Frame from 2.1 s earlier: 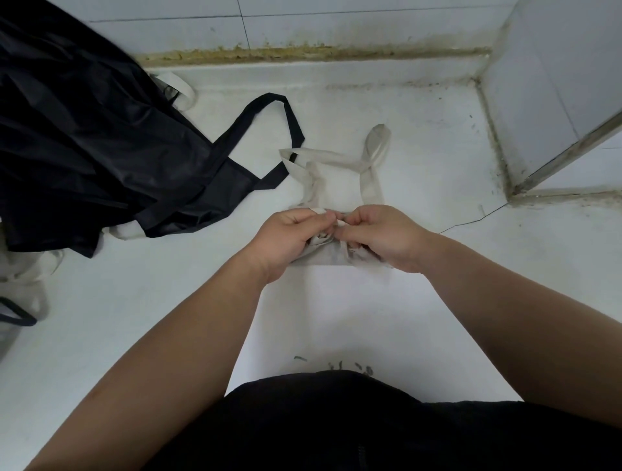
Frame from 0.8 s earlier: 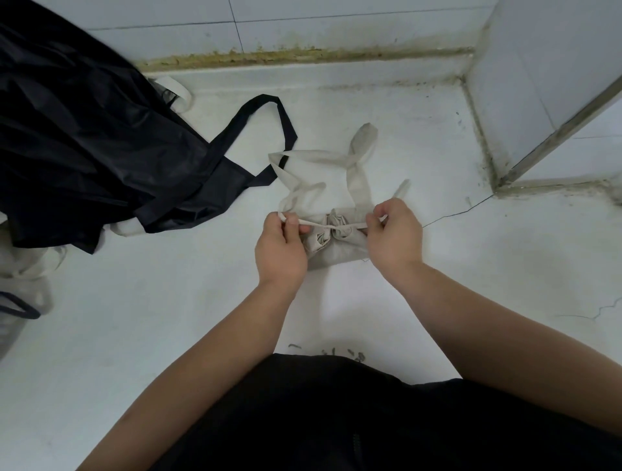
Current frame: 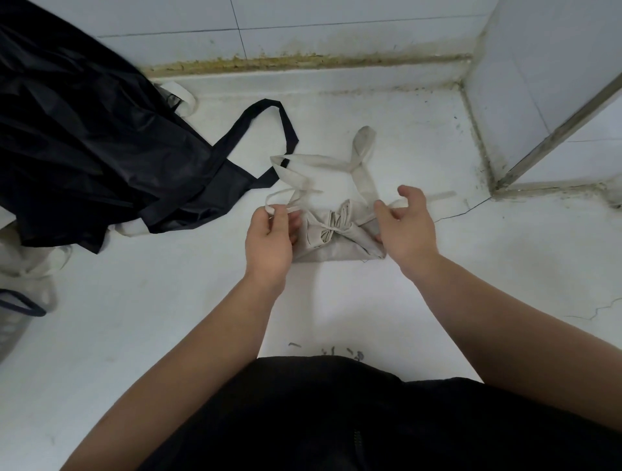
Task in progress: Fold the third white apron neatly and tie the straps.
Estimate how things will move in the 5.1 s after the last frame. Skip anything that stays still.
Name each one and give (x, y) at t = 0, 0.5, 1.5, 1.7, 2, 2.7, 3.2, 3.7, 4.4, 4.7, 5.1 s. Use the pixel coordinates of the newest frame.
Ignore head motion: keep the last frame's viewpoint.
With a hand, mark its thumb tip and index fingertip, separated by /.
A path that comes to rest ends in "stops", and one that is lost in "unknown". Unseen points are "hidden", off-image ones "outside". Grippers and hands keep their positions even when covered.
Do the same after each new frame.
white apron: (337, 233) (331, 240) (322, 245) (321, 247) (324, 247) (324, 249) (332, 244) (313, 243) (324, 245) (324, 242) (321, 224)
left hand: (281, 207)/(290, 212) (313, 198)/(315, 211) (309, 225)/(300, 208) (315, 233)/(321, 236) (318, 231)/(318, 233) (324, 240)/(323, 249) (320, 226)/(314, 235) (234, 242)/(221, 200) (296, 272)/(290, 228) (307, 279)/(291, 230) (286, 200)/(269, 226)
right hand: (376, 199)/(393, 187) (328, 202)/(302, 155) (320, 229)/(327, 245) (322, 232)/(327, 247) (326, 235)/(328, 248) (325, 236)/(325, 252) (355, 226)/(354, 216) (346, 231)/(337, 237) (354, 273)/(346, 236) (346, 267)/(346, 225) (340, 233)/(350, 226)

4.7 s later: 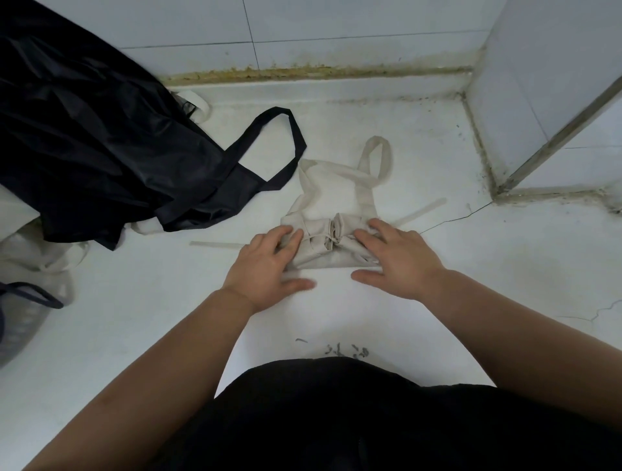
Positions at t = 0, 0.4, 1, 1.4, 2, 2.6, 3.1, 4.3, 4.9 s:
white apron: (330, 243) (328, 224) (322, 225) (326, 238) (334, 244) (337, 235) (333, 238) (317, 259) (321, 263)
left hand: (314, 277)/(299, 231) (295, 201)/(279, 225) (317, 216)/(285, 218) (314, 217)/(300, 220) (309, 215)/(300, 225) (333, 253)/(337, 243) (327, 222)/(317, 226) (311, 221)/(320, 216) (317, 226)/(329, 243)
right hand: (352, 267)/(352, 227) (346, 233)/(356, 227) (333, 225)/(346, 221) (339, 231)/(352, 219) (339, 217)/(355, 225) (341, 242)/(341, 241) (334, 221)/(341, 225) (316, 223)/(316, 240) (329, 237)/(328, 245)

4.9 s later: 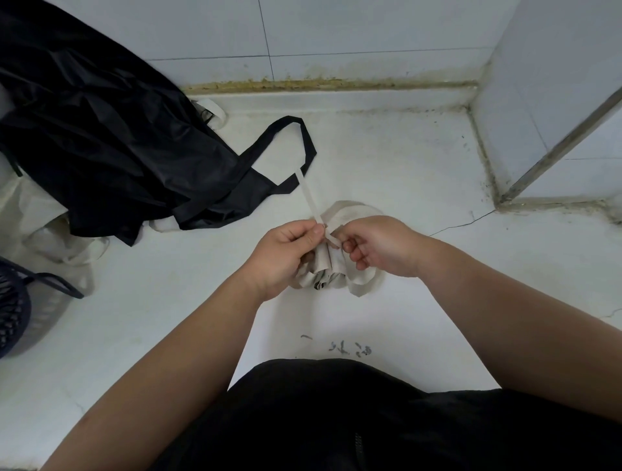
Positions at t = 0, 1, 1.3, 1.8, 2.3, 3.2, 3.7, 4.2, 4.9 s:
white apron: (328, 262) (326, 263) (325, 261) (328, 243) (321, 232) (320, 240) (329, 234) (328, 242) (340, 250)
left hand: (325, 227)/(337, 243) (324, 233)/(332, 239) (325, 227)/(334, 236) (319, 223)/(331, 222) (283, 209)/(298, 219) (267, 216)/(285, 220) (303, 204)/(319, 207) (326, 206)/(332, 217) (330, 236)/(329, 227)
right hand: (336, 238)/(335, 245) (319, 233)/(334, 253) (334, 236)/(342, 250) (330, 210)/(334, 213) (350, 209)/(347, 227) (360, 207)/(354, 218) (342, 214)/(348, 228) (334, 213)/(332, 223) (341, 222)/(341, 234)

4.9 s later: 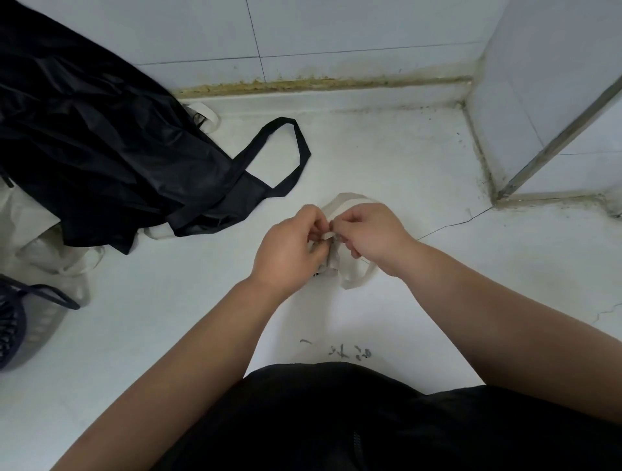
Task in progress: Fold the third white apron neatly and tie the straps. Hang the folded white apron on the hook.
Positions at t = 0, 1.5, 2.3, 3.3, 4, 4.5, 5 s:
white apron: (335, 253) (315, 247) (309, 215) (427, 260) outside hidden hidden
left hand: (326, 239)/(324, 230) (277, 231)/(279, 240) (286, 195)/(292, 197) outside/(577, 136) unknown
right hand: (336, 224)/(337, 236) (343, 223)/(343, 223) (321, 246)/(332, 203) outside unknown

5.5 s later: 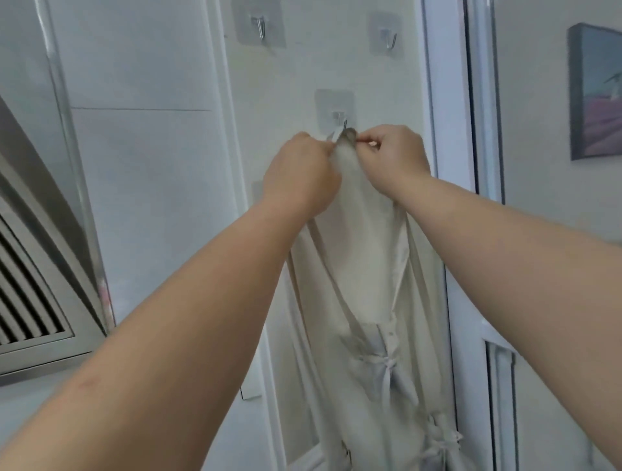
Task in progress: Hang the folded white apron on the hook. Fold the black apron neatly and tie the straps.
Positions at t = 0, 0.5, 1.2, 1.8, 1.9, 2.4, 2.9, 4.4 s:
white apron: (381, 361) (398, 422) hidden hidden hidden hidden hidden hidden
left hand: (321, 152)/(330, 151) (300, 190)/(316, 175) outside outside outside outside outside unknown
right hand: (360, 138)/(353, 138) (354, 174)/(342, 175) outside outside outside outside outside unknown

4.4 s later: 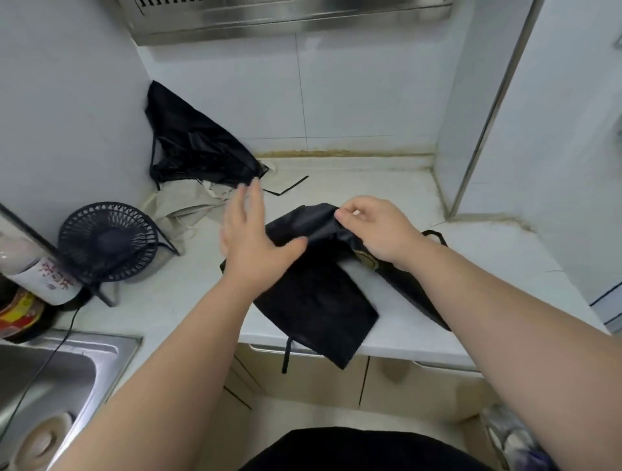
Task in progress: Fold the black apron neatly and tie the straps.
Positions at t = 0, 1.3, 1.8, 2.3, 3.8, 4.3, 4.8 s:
black apron: (321, 277) (368, 354) (496, 395) (414, 347) (395, 351) (352, 317) (354, 306)
left hand: (302, 231)/(252, 178) (392, 333)/(390, 333) (533, 356)/(526, 351) (375, 304)/(367, 305) (367, 279)/(361, 278) (285, 258)/(273, 260) (286, 224)/(295, 236)
right hand: (338, 207)/(338, 219) (486, 350)/(474, 330) (598, 329)/(573, 306) (548, 221)/(511, 248) (513, 292)/(536, 314) (463, 257)/(460, 263) (467, 225)/(438, 212)

